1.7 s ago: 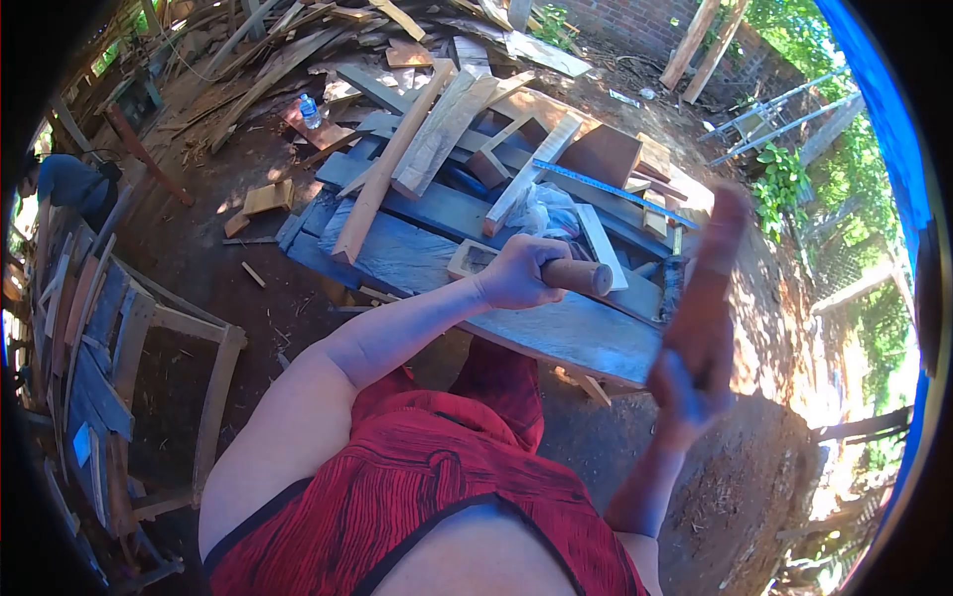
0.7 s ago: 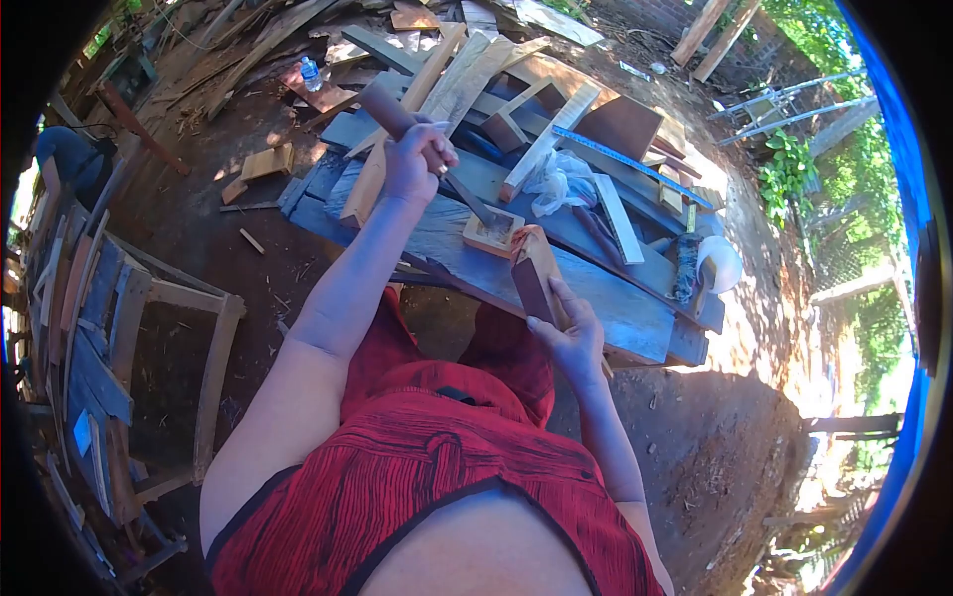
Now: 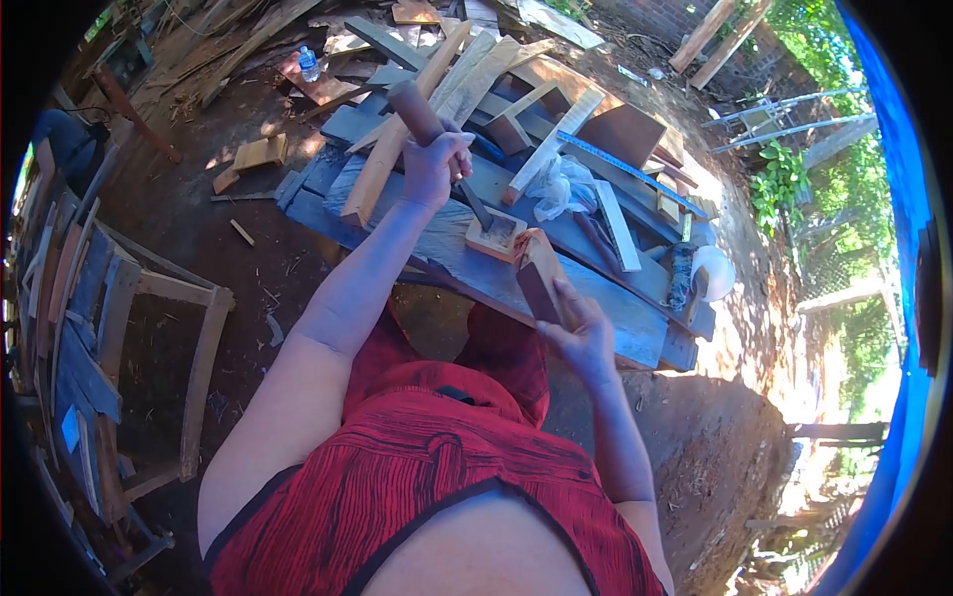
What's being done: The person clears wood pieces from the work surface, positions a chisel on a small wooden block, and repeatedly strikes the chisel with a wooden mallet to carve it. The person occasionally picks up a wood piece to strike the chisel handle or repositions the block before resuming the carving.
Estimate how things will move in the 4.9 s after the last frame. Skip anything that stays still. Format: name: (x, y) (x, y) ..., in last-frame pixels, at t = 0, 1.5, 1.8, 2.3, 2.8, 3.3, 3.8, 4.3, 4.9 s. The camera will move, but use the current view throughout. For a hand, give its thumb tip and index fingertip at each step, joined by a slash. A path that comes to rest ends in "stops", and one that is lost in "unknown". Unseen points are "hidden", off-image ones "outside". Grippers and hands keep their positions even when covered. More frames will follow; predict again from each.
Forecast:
wooden-handled chisel: (438, 152) (458, 152) (458, 152) (465, 155) (500, 180) (587, 254) (593, 255) (591, 261) (583, 249)
wood piece used as a mallet: (542, 280) outside (446, 57) (524, 52) (546, 268) (571, 300) (673, 306) (690, 302) (781, 357)
left hand: (467, 135)/(456, 138) (493, 157)/(483, 160) (496, 159)/(487, 159) (501, 162)/(493, 162) (533, 203)/(525, 193) (600, 259)/(600, 244) (603, 269)/(604, 250) (598, 276)/(599, 256) (597, 264)/(597, 248)
right hand: (545, 324)/(566, 278) (410, 36)/outside (468, 83)/(450, 11) (541, 130)/(552, 53) (538, 313)/(562, 269) (564, 317)/(584, 282) (670, 341)/(690, 323) (673, 350)/(700, 328) (738, 370)/(767, 348)

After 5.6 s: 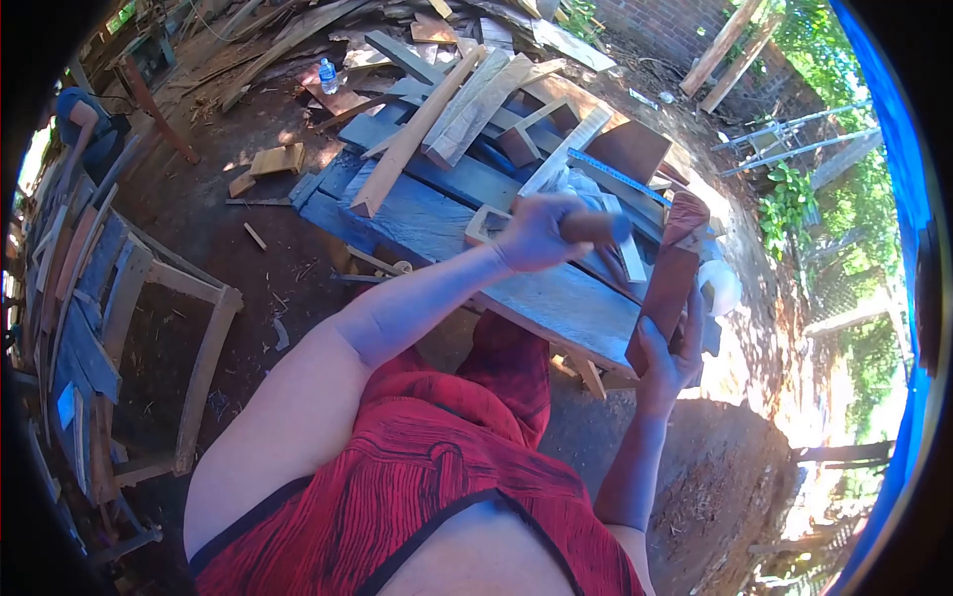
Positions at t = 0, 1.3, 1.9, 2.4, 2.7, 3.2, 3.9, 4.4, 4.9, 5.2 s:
wooden-handled chisel: (566, 228) (440, 145) (467, 152) (474, 146) (482, 146) (477, 145) (480, 146) (490, 145) (578, 216) (588, 275)
wood piece used as a mallet: (670, 283) (566, 228) outside outside outside (433, 60) (563, 207) (552, 265) (547, 280) (603, 286)
left hand: (584, 242)/(577, 228) (473, 142)/(464, 143) (498, 153)/(486, 157) (504, 149)/(490, 154) (510, 152)/(498, 154) (508, 151)/(496, 152) (513, 151)/(499, 154) (527, 156)/(516, 154) (599, 234)/(591, 219) (595, 286)/(598, 266)
right hand: (643, 326)/(684, 287) (559, 270)/(585, 227) (409, 26)/outside (422, 69)/outside (398, 22)/outside (482, 86)/(472, 14) (563, 249)/(584, 207) (551, 295)/(569, 266) (536, 305)/(563, 270) (600, 315)/(613, 291)

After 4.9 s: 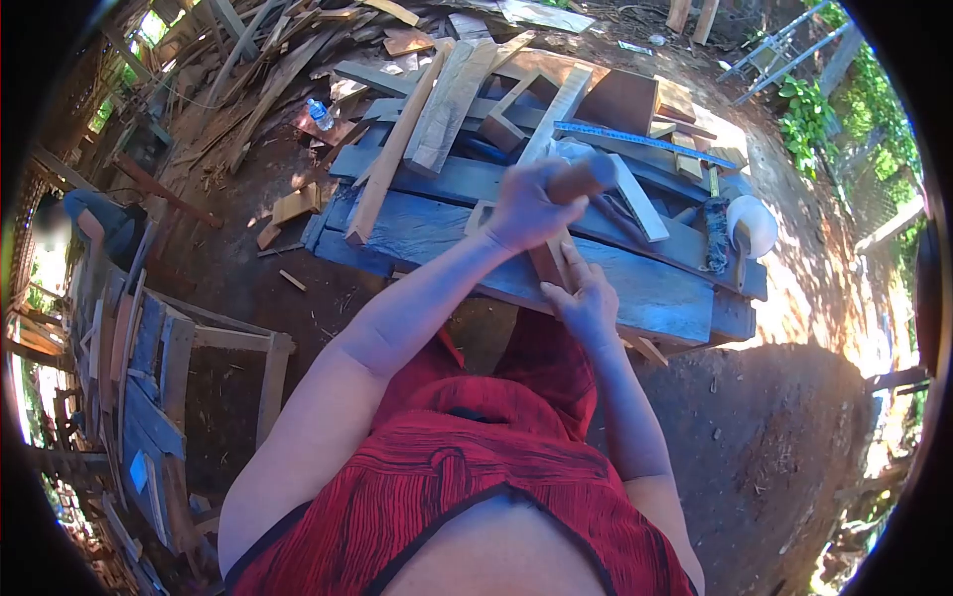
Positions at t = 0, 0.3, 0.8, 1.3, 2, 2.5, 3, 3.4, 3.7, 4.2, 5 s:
wooden-handled chisel: (555, 189) (587, 248) (582, 237) (574, 231) (567, 231) (556, 238) (404, 150) (416, 146) (472, 150) (561, 230) (551, 239)
wood piece used as a mallet: (552, 262) (610, 255) (661, 256) (693, 260) (678, 249) (645, 246) (549, 259) (533, 258) (531, 259) (763, 244) (761, 280)
left hand: (583, 201)/(571, 187) (598, 258)/(594, 236) (592, 251)/(587, 230) (584, 246)/(578, 224) (572, 250)/(568, 226) (565, 250)/(562, 226) (437, 139)/(429, 137) (448, 137)/(439, 138) (505, 160)/(496, 158) (572, 240)/(565, 221) (564, 253)/(551, 233)
right hand: (546, 291)/(568, 247) (613, 288)/(625, 258) (659, 326)/(706, 276) (651, 345)/(667, 303) (654, 317)/(686, 276) (641, 341)/(659, 300) (553, 296)/(571, 250) (538, 298)/(553, 249) (537, 302)/(549, 252) (700, 293)/(752, 240) (704, 326)/(734, 282)

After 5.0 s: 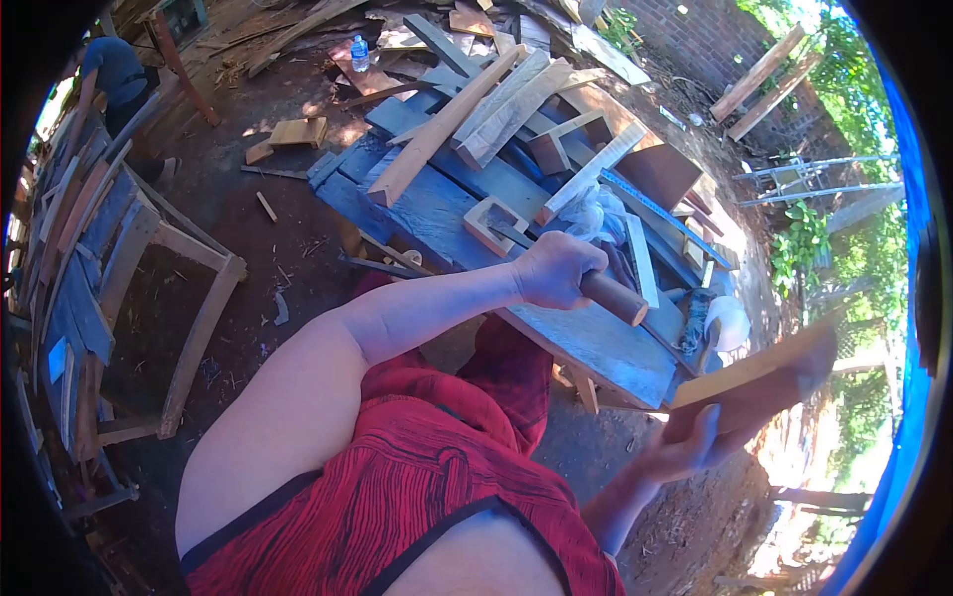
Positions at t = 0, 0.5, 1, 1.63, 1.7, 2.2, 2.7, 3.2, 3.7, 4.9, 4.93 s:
wooden-handled chisel: (584, 282) (582, 288) (575, 289) (575, 273) (568, 253) (462, 129) (461, 129) (455, 126) (455, 126) (478, 128) (480, 129)
wood piece used as a mallet: (752, 384) (687, 355) (643, 328) (656, 333) (637, 329) (597, 306) (596, 302) (597, 302) (596, 301) (457, 37) (464, 35)
left hand: (589, 298)/(587, 277) (581, 299)/(584, 281) (574, 302)/(578, 282) (575, 291)/(585, 267) (575, 274)/(581, 251) (492, 121)/(483, 118) (483, 118)/(481, 115) (478, 112)/(475, 112) (479, 115)/(476, 112) (510, 134)/(500, 135) (512, 134)/(502, 136)
right hand: (700, 405)/(729, 379) (662, 392)/(708, 366) (605, 387)/(637, 350) (646, 358)/(678, 330) (630, 344)/(660, 319) (601, 325)/(611, 298) (598, 325)/(612, 296) (599, 323)/(611, 296) (598, 323)/(610, 295) (494, 54)/(489, 5) (494, 58)/(479, 5)

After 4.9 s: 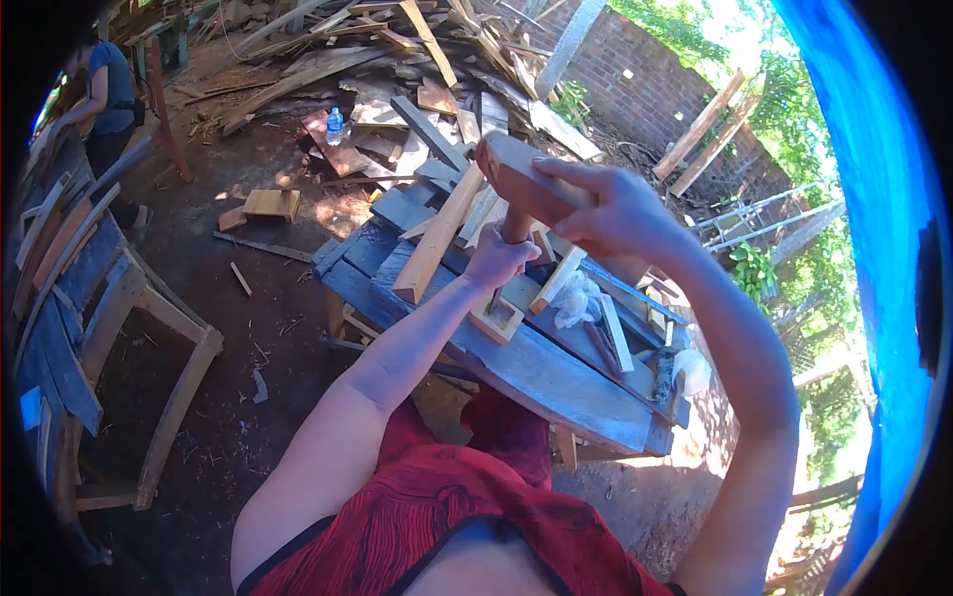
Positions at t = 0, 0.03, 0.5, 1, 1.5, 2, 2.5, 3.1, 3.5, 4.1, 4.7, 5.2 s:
wooden-handled chisel: (511, 243) (513, 243) (521, 247) (523, 248) (524, 247) (529, 250) (516, 241) (562, 307) (578, 382) (570, 358) (572, 356) (570, 345)
wood piece used as a mallet: (532, 182) (537, 181) (559, 126) (582, 106) (553, 185) (611, 155) (587, 280) (542, 366) (543, 360) (537, 387) (638, 372) (643, 374)
left hand: (538, 249)/(529, 250) (539, 250)/(531, 250) (547, 257)/(539, 256) (546, 258)/(537, 257) (549, 258)/(540, 258) (553, 263)/(546, 261) (542, 252)/(537, 251) (580, 324)/(578, 314) (580, 389)/(588, 375) (574, 374)/(580, 354) (575, 371)/(581, 353) (570, 361)/(577, 342)
right hand: (565, 207)/(553, 154) (564, 209)/(546, 153) (578, 160)/(570, 104) (587, 184)/(584, 134) (583, 210)/(570, 158) (600, 197)/(604, 146) (599, 330)/(604, 289) (538, 403)/(549, 363) (532, 404)/(545, 378) (537, 398)/(549, 371) (628, 424)/(666, 389) (635, 421)/(675, 384)

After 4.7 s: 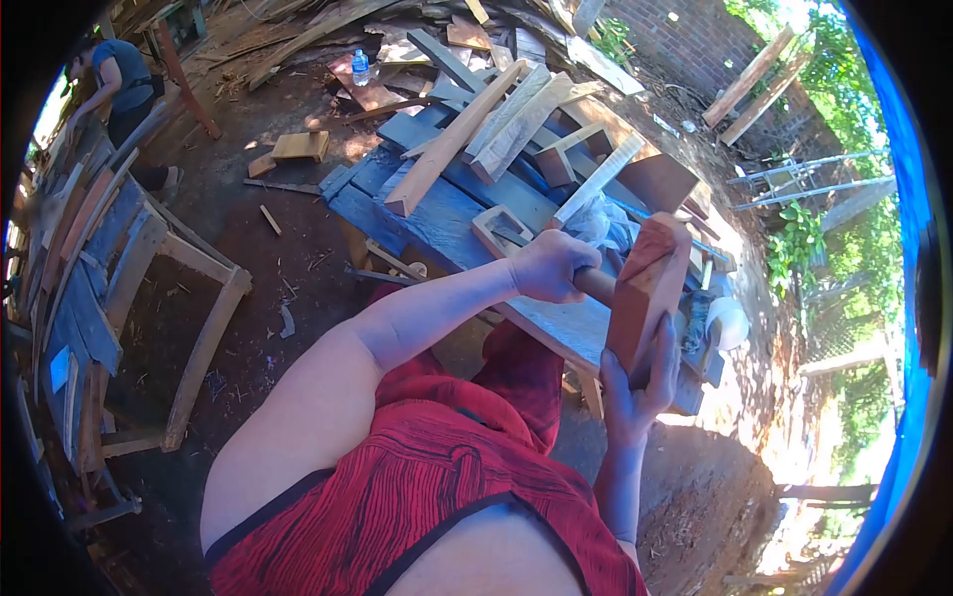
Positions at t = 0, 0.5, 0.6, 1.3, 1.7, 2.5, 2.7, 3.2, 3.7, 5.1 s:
wooden-handled chisel: (576, 277) (573, 264) (570, 264) (569, 262) (451, 137) (454, 135) (455, 134) (465, 133) (468, 134) (485, 142)
wood piece used as a mallet: (646, 298) (655, 303) (738, 327) (642, 300) (575, 311) (576, 310) (576, 309) (622, 77) outside (484, 56)
left hand: (579, 295)/(586, 274) (574, 283)/(581, 261) (573, 283)/(580, 261) (572, 276)/(577, 255) (485, 130)/(474, 131) (477, 123)/(470, 123) (480, 123)/(473, 127) (493, 132)/(486, 134) (498, 136)/(486, 139) (517, 147)/(507, 149)
right hand: (630, 364)/(681, 325) (641, 363)/(694, 322) (684, 372)/(734, 334) (621, 351)/(673, 309) (570, 340)/(593, 309) (575, 335)/(590, 306) (573, 333)/(590, 304) (613, 138)/(645, 80) outside (500, 70)/(489, 33)

